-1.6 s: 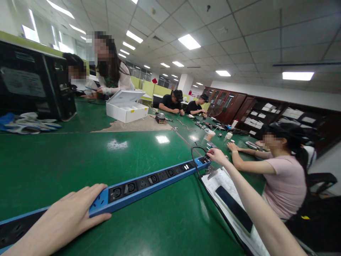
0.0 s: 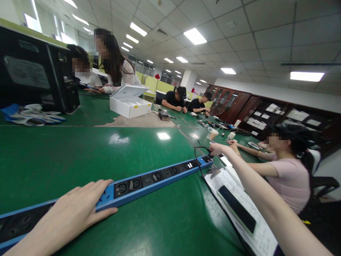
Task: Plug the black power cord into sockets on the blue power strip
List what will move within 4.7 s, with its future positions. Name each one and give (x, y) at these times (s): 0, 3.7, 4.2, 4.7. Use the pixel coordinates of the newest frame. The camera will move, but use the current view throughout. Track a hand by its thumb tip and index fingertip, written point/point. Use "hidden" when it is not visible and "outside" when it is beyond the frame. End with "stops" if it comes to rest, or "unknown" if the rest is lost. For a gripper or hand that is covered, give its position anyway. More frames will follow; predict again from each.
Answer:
black power cord with plug: (201, 172) (207, 177) (204, 173) (205, 170)
right hand: (212, 156)/(214, 155) (217, 149)/(216, 144) (209, 155)/(212, 155) (215, 146)/(217, 146)

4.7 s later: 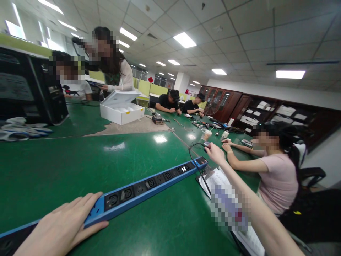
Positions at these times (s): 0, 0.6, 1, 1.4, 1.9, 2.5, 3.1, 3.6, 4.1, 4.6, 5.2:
black power cord with plug: (199, 172) (116, 255) hidden hidden hidden hidden hidden hidden hidden hidden hidden
right hand: (207, 147)/(209, 148) (155, 172)/(141, 161) outside unknown

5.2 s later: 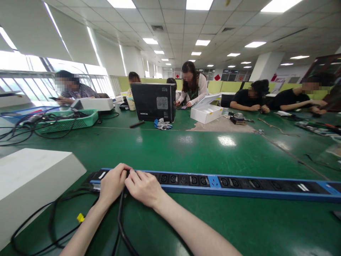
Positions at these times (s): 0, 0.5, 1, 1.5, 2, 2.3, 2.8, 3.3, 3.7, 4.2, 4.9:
black power cord with plug: (119, 219) (194, 198) (162, 216) (142, 219) (155, 215) (178, 186) (136, 192) (129, 199) (130, 202) (132, 202) (134, 200)
left hand: (126, 171)/(130, 171) (124, 172)/(130, 170) (147, 169)/(151, 168) (146, 172)/(149, 168) (165, 207)/(171, 210) (194, 200)/(202, 234) (137, 159)/(140, 162) (126, 172)/(128, 166) (126, 174)/(131, 171) (135, 173)/(137, 169) (140, 176)/(143, 173)
right hand: (131, 182)/(129, 180) (167, 159)/(163, 152) (153, 175)/(149, 172) (160, 176)/(152, 167) (168, 160)/(167, 155) (198, 123)/(201, 119) (167, 167)/(170, 169) (144, 169)/(147, 173) (137, 170)/(144, 171) (141, 165)/(145, 170) (141, 166)/(143, 172)

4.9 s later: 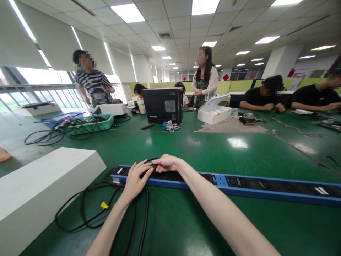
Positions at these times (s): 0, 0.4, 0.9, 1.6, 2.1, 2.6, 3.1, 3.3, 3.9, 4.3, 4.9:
left hand: (152, 171)/(154, 169) (152, 172)/(154, 168) (154, 179)/(152, 162) (155, 181)/(153, 162) (152, 176)/(150, 161) (150, 169)/(148, 161) (150, 172)/(150, 162) (152, 172)/(151, 162) (149, 172)/(152, 164) stops
right hand: (153, 162)/(155, 168) (151, 164)/(158, 169) (149, 165)/(159, 171) (151, 164)/(159, 168) (152, 160)/(159, 164) (162, 160)/(168, 166) (162, 161)/(166, 169) (160, 163)/(165, 171) (160, 163)/(167, 170) stops

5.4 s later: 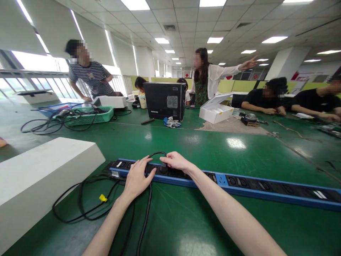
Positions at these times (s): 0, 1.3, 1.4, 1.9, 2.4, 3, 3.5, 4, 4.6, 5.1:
black power cord with plug: (151, 189) (245, 225) (249, 227) (248, 227) (253, 229) (250, 231) (226, 229) (227, 232) (227, 231) (225, 238)
left hand: (154, 169)/(153, 159) (217, 207)/(213, 218) (212, 187)/(209, 187) (211, 178)/(208, 170) (217, 184)/(215, 173) (184, 163)/(185, 160) (178, 166)/(177, 170) stops
right hand: (160, 158)/(167, 165) (220, 178)/(216, 169) (221, 180)/(217, 171) (225, 174)/(215, 170) (224, 174)/(216, 174) (221, 169)/(220, 170) (198, 168)/(198, 166) (195, 169)/(196, 168) (193, 171)/(195, 172) (192, 171)/(193, 170)

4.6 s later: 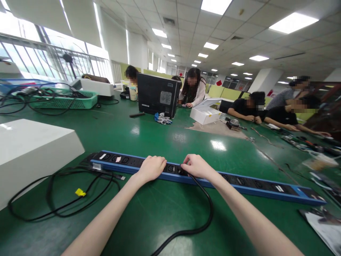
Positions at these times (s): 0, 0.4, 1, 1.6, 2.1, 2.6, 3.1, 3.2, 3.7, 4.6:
black power cord with plug: (210, 219) (208, 225) (208, 228) (209, 228) (207, 221) (222, 210) (240, 227) (239, 228) (238, 233) (238, 232)
right hand: (183, 166)/(185, 167) (182, 166)/(184, 165) (182, 166)/(182, 164) (182, 165)/(182, 164) (181, 167)/(183, 166) (215, 148)/(216, 149) (216, 168)/(216, 169) (215, 168)/(216, 169) (211, 171)/(211, 171) (209, 170)/(211, 170)

